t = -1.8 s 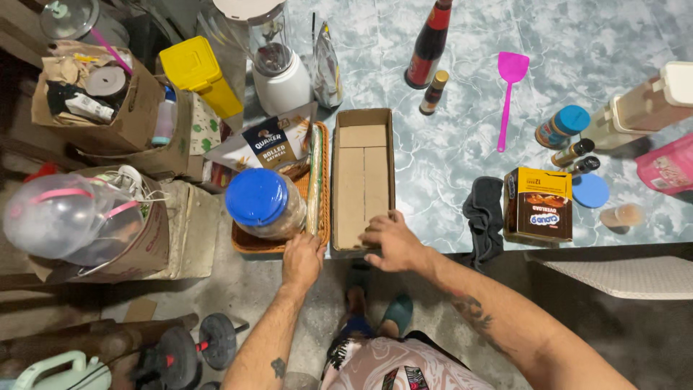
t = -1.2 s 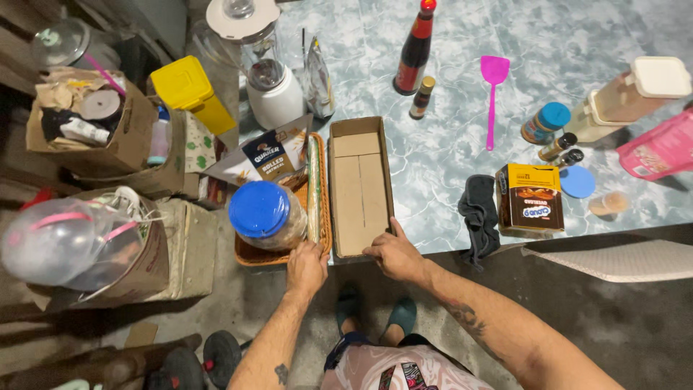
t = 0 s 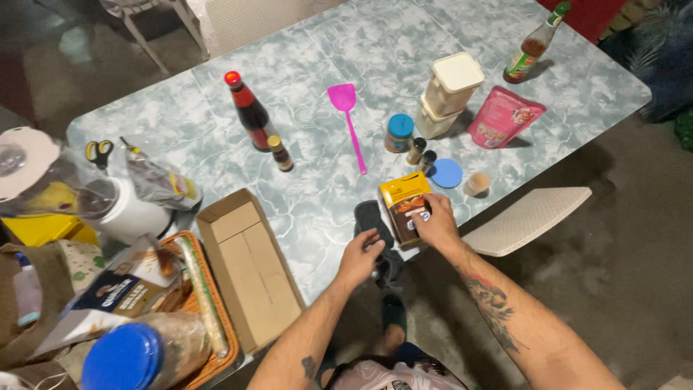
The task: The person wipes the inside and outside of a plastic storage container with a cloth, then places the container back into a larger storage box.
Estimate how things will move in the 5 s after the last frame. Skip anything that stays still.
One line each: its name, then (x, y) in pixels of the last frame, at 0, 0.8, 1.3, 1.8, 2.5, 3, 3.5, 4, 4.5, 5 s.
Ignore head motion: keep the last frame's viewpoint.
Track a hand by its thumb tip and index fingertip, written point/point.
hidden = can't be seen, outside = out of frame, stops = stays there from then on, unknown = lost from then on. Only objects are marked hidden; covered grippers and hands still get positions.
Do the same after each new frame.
yellow and brown Cloud 9 snack box: (409, 208) (387, 196) (236, 219) (228, 234) (231, 236) (229, 232) stops
left hand: (382, 243)/(377, 231) (383, 222)/(376, 205) (229, 241)/(214, 226) (233, 255)/(202, 248) (226, 296)/(228, 284) (228, 295)/(230, 283) (230, 295)/(222, 270) (271, 260)/(266, 246) (332, 225)/(330, 216) (361, 203)/(359, 201)
right hand: (415, 213)/(424, 196) (406, 199)/(413, 185) (255, 232)/(266, 200) (254, 271)/(250, 227) (251, 259)/(248, 243) (248, 259)/(249, 240) (251, 258)/(250, 243) (298, 237)/(299, 223) (402, 188)/(405, 179) (500, 129)/(513, 102)

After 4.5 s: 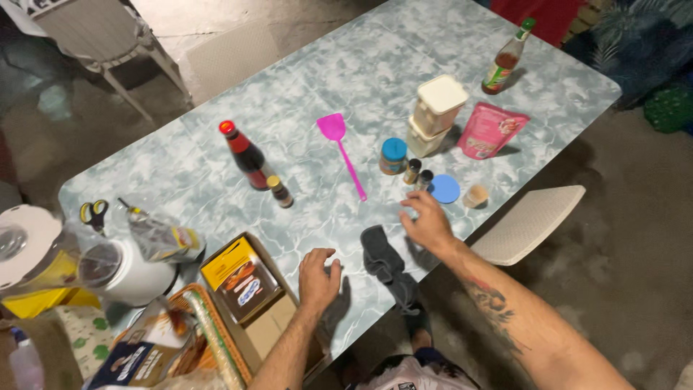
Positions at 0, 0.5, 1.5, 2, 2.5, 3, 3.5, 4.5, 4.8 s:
pink stand-up pouch: (489, 131) (473, 138) (369, 187) (240, 339) (233, 336) (237, 330) stops
pair of black-capped spice bottles: (418, 177) (418, 177) (418, 177) (418, 177) (418, 177) (418, 177) (418, 177) (403, 187) (411, 200)
left hand: (336, 262)/(333, 253) (362, 236)/(360, 234) (284, 324)/(282, 319) (240, 372)/(230, 360) (251, 353)/(234, 342) (274, 349)/(272, 338) (322, 297)/(320, 290) (391, 190)/(369, 168) (398, 174)/(377, 145)
right hand: (400, 215)/(402, 206) (484, 144)/(492, 117) (395, 182)/(380, 176) (232, 340)/(216, 348) (225, 345)/(208, 343) (247, 329)/(240, 315) (358, 247)/(356, 233) (404, 188)/(399, 177) (413, 195)/(410, 179)

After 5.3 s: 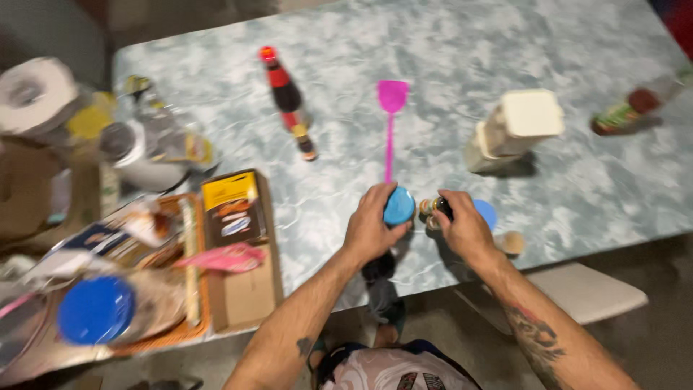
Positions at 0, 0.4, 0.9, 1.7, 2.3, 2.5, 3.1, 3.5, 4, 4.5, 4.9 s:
pink stand-up pouch: (225, 259) (225, 259) (225, 259) (230, 247) (222, 244) (232, 240) (360, 192) (373, 188) (371, 198) stops
small jar with teal lid: (397, 208) (244, 289) (224, 315) (224, 309) stops
pair of black-capped spice bottles: (433, 211) (290, 252) (247, 296) (257, 300) stops
stacked cream plastic containers: (512, 131) (512, 131) (512, 131) (512, 131) (512, 131) (512, 131) (512, 131) (507, 129) (509, 137) (502, 115) (372, 134)
left hand: (407, 226)/(393, 185) (253, 306)/(225, 270) (219, 338)/(207, 302) (193, 264)/(176, 238) (179, 260)/(181, 257) (188, 261)/(191, 256) (350, 195)/(347, 195) (384, 205)/(368, 185) (345, 226)/(333, 205) (225, 260)/(228, 241) (164, 289)/(178, 269)
right hand: (434, 212)/(440, 189) (288, 267)/(283, 239) (235, 316)/(224, 298) (244, 316)/(236, 295) (232, 311)/(238, 278) (254, 281)/(264, 257) (428, 205)/(455, 186) (473, 156)/(535, 147) (475, 154)/(519, 150) (463, 146)/(502, 128) (334, 188)/(364, 148)

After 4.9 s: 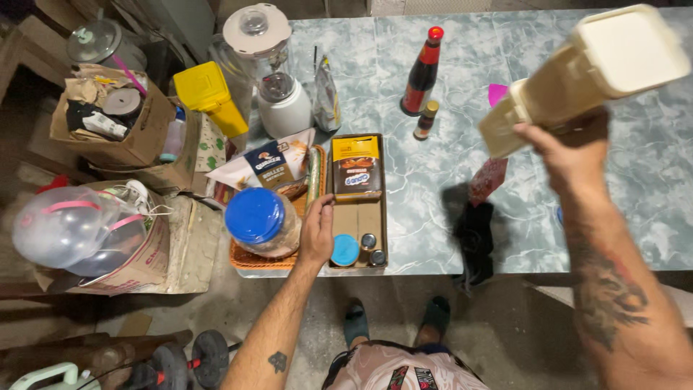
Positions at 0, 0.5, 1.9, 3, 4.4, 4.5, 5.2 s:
pink stand-up pouch: (487, 181) (487, 181) (487, 181) (487, 181) (397, 180) (389, 186) (374, 200)
stacked cream plastic containers: (574, 85) (360, 182) (343, 204) (343, 191) (336, 188) stops
left hand: (327, 206)/(331, 197) (326, 204)/(330, 189) (321, 226)/(323, 217) (320, 221)/(325, 213) (361, 243)/(360, 221) (361, 245)/(362, 218) (358, 246)/(358, 225)
right hand: (521, 130)/(551, 102) (337, 210)/(376, 188) (363, 229)/(367, 215) (361, 214)/(354, 204) (414, 190)/(413, 186) (402, 195)/(402, 189) (379, 213)/(375, 208)

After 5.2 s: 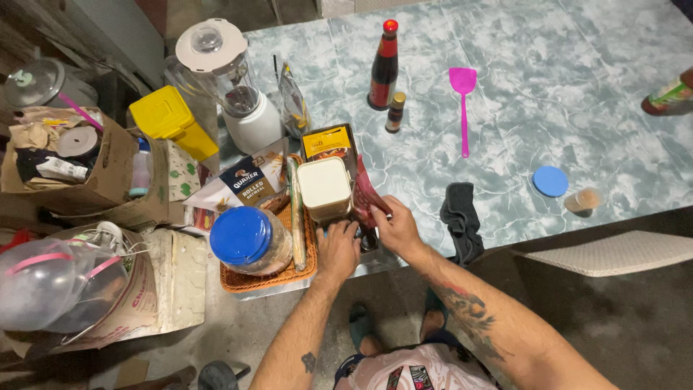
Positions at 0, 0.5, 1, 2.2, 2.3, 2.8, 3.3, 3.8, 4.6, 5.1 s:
pink stand-up pouch: (367, 194) (377, 190) (381, 192) (386, 197) (387, 197) (388, 198) (374, 191) (374, 185) (366, 194) (361, 188)
left hand: (357, 242)/(355, 222) (360, 243)/(357, 219) (356, 239)/(350, 215) (343, 219)/(309, 181) (347, 223)/(316, 180) (355, 213)/(302, 202) (351, 218)/(308, 208) (352, 231)/(339, 226) (361, 243)/(357, 223) (349, 239)/(346, 225)
right hand: (374, 206)/(370, 201) (386, 203)/(377, 198) (389, 204)/(379, 211) (396, 210)/(386, 218) (397, 211)/(386, 218) (397, 214)/(385, 218) (383, 210)/(375, 210) (383, 199)/(374, 203) (373, 206)/(370, 196) (368, 208)/(372, 203)

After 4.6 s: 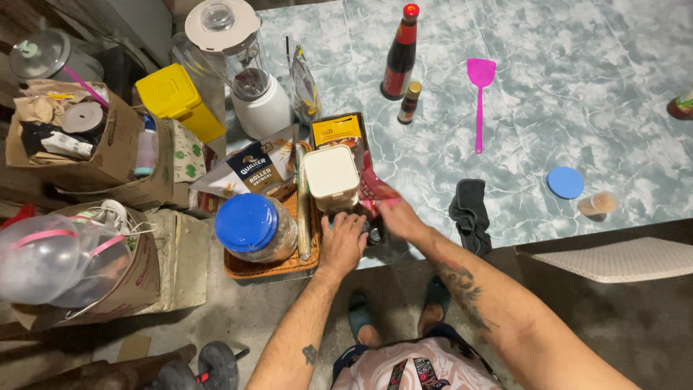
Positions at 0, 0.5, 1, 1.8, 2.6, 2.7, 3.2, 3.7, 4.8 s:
round light blue lid: (565, 182) (565, 182) (565, 182) (565, 182) (565, 182) (565, 182) (565, 182) (565, 182) (498, 152)
left hand: (367, 237)/(363, 217) (354, 233)/(352, 218) (365, 233)/(357, 212) (354, 244)/(331, 218) (351, 244)/(330, 216) (351, 243)/(330, 215) (374, 241)/(370, 225) (438, 222)/(438, 214) (385, 228)/(382, 221)
right hand: (380, 199)/(377, 189) (376, 202)/(380, 197) (368, 204)/(371, 199) (364, 235)/(370, 220) (356, 233)/(364, 213) (356, 239)/(363, 211) (392, 231)/(391, 218) (509, 198)/(513, 189) (487, 168)/(494, 132)

